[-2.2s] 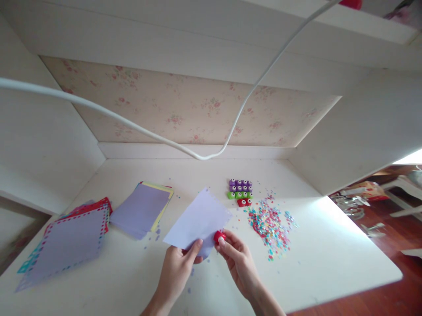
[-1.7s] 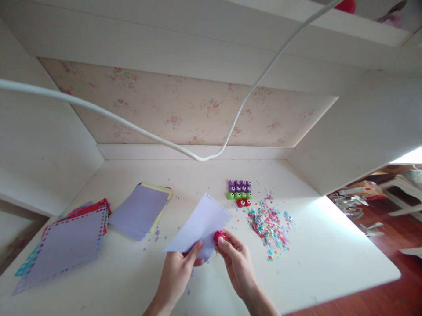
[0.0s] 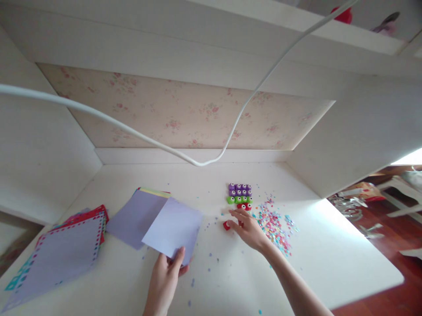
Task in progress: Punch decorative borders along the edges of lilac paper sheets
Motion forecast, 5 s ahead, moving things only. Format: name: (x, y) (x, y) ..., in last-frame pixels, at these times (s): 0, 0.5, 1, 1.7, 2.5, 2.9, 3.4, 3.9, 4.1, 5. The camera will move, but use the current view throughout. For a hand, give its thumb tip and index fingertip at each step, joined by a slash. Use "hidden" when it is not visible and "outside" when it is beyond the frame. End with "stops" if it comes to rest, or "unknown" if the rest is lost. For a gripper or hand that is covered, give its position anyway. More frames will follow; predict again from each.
lilac paper sheet: (174, 230) (179, 229) (183, 239) (183, 239) (183, 239) (183, 239) (181, 237) (177, 243) (172, 236) (185, 234)
red craft punch: (227, 226) (227, 226) (227, 226) (227, 226) (231, 215) (239, 196) (237, 200) stops
red craft punch: (241, 207) (241, 207) (230, 203) (201, 183) (200, 182) (200, 182) (200, 182) (202, 183) (205, 189) (210, 233)
green craft punch: (244, 200) (244, 200) (229, 190) (200, 174) stops
green craft punch: (238, 200) (238, 200) (226, 196) (197, 178) stops
green craft punch: (231, 200) (231, 200) (224, 202) (194, 181) (193, 177) stops
bunch of purple craft punches: (240, 190) (240, 190) (226, 181) (195, 165) (199, 168) stops
left hand: (188, 245)/(183, 244) (211, 230)/(208, 225) (232, 207)/(220, 188) (201, 185)/(194, 171) (195, 181)/(190, 182) (179, 209)/(176, 206) (168, 243)/(160, 225) (166, 247)/(165, 244) (162, 246)/(161, 242) (174, 248)/(175, 242)
right hand: (231, 220)/(229, 212) (252, 187)/(250, 184) (235, 178)/(234, 176) (205, 162)/(205, 161) (234, 219)/(228, 215) (242, 199)/(237, 198) (236, 193)/(229, 188) (202, 185)/(198, 183) (205, 191)/(204, 188) (212, 235)/(208, 227)

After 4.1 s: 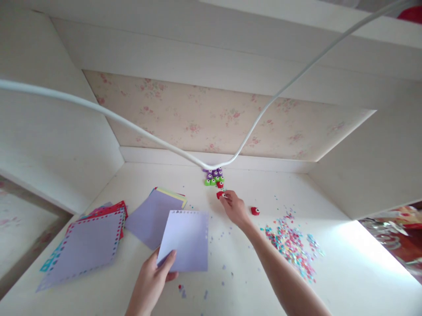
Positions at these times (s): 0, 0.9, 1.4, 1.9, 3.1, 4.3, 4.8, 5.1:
lilac paper sheet: (185, 241) (199, 240) (201, 246) (198, 247) (199, 254) (200, 253) (195, 251) (189, 244)
red craft punch: (221, 195) (226, 244) (225, 248) (224, 249) (224, 252) (227, 255) (225, 256) (241, 244)
left hand: (177, 250)/(176, 246) (191, 255)/(190, 248) (191, 256)/(190, 249) (191, 255)/(190, 249) (191, 256)/(191, 252) (191, 260)/(190, 253) (189, 259)/(188, 255) (182, 255)/(181, 251)
right hand: (222, 197)/(220, 194) (230, 247)/(224, 237) (225, 249)/(220, 244) (224, 249)/(219, 245) (221, 256)/(220, 259) (222, 253)/(225, 261) (223, 257)/(220, 252) (240, 248)/(235, 236)

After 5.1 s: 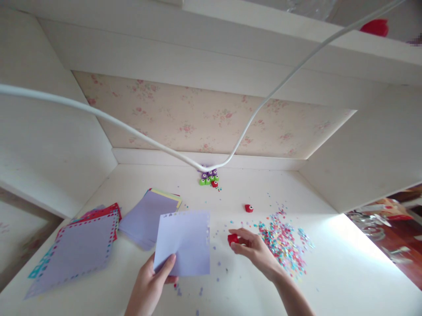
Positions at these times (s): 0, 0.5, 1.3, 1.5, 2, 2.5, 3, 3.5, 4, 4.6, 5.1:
red craft punch: (233, 239) (261, 208) (255, 208) stops
red craft punch: (215, 184) (215, 184) (215, 184) (213, 183) (214, 215) (215, 235) (212, 242) (210, 242) (212, 241) (213, 245) (270, 208)
right hand: (233, 244)/(229, 233) (262, 210)/(258, 207) (223, 188)/(219, 182) (215, 186)/(213, 183) (219, 218)/(218, 213) (220, 236)/(218, 227) (213, 248)/(210, 237) (212, 245)/(207, 242) (211, 244)/(212, 252) (212, 252)/(209, 249) (271, 213)/(267, 207)

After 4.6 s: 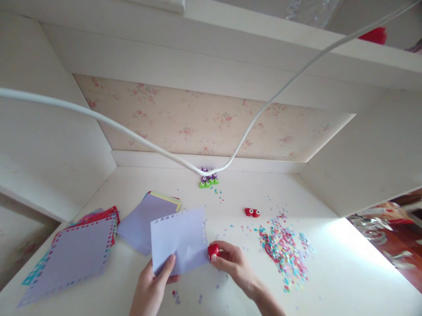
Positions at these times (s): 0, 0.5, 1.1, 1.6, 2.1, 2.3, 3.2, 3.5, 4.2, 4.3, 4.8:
lilac paper sheet: (179, 241) (181, 241) (183, 243) (184, 243) (183, 238) (187, 240) (193, 247) (190, 248) (189, 247) (189, 246) (183, 248)
red craft punch: (213, 251) (271, 213) (261, 213) stops
green craft punch: (216, 181) (216, 181) (216, 181) (215, 181) (220, 232) (220, 247) (217, 250) (215, 251) (215, 253) (215, 254) (213, 257)
left hand: (175, 254)/(174, 252) (178, 255)/(174, 251) (178, 255)/(175, 251) (179, 256)/(179, 256) (181, 253)/(178, 257) (185, 256)/(182, 260) (188, 261)/(186, 270) (187, 262)/(185, 274) (187, 261)/(185, 268) (187, 262)/(186, 268) (181, 260)/(181, 269)
right hand: (212, 258)/(209, 255) (272, 217)/(268, 211) (259, 200)/(254, 195) (217, 184)/(215, 180) (225, 234)/(221, 226) (226, 246)/(221, 237) (219, 250)/(214, 240) (215, 253)/(213, 244) (212, 255)/(211, 258) (212, 256)/(214, 262) (213, 260)/(209, 254)

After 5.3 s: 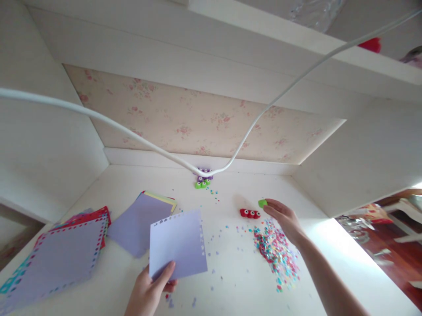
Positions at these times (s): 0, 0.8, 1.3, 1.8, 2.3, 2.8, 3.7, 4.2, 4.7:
green craft punch: (263, 204) (258, 206) (255, 207) stops
green craft punch: (208, 183) (208, 183) (206, 186) (212, 238) (211, 252) (210, 253) stops
right hand: (264, 208)/(261, 201) (233, 192)/(228, 189) (206, 191)/(205, 188) (218, 238)/(214, 231) (215, 253)/(211, 241) (214, 255)/(210, 243) stops

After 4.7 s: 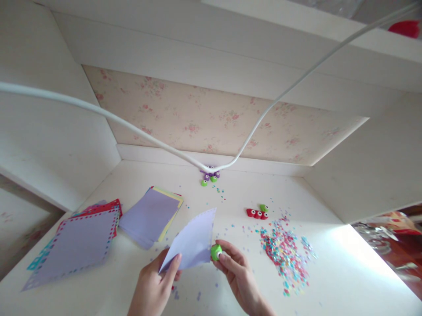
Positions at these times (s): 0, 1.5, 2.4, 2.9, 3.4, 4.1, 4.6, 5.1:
lilac paper sheet: (192, 242) (192, 242) (190, 242) (191, 246) (182, 237) (182, 238) (181, 238) (176, 237)
green craft punch: (216, 253) (214, 254) (213, 255) (215, 257) (232, 242) (257, 205) stops
left hand: (180, 258)/(179, 267) (183, 259)/(183, 269) (183, 259)/(182, 268) (185, 261)/(184, 275) (177, 255)/(176, 264) (178, 253)/(176, 260) (178, 253)/(176, 260) (174, 255)/(172, 265)
right hand: (221, 254)/(217, 242) (212, 258)/(209, 253) (211, 258)/(208, 254) (212, 257)/(212, 266) (232, 247)/(228, 236) (259, 206)/(255, 203) (225, 186)/(220, 180) (220, 186)/(219, 185)

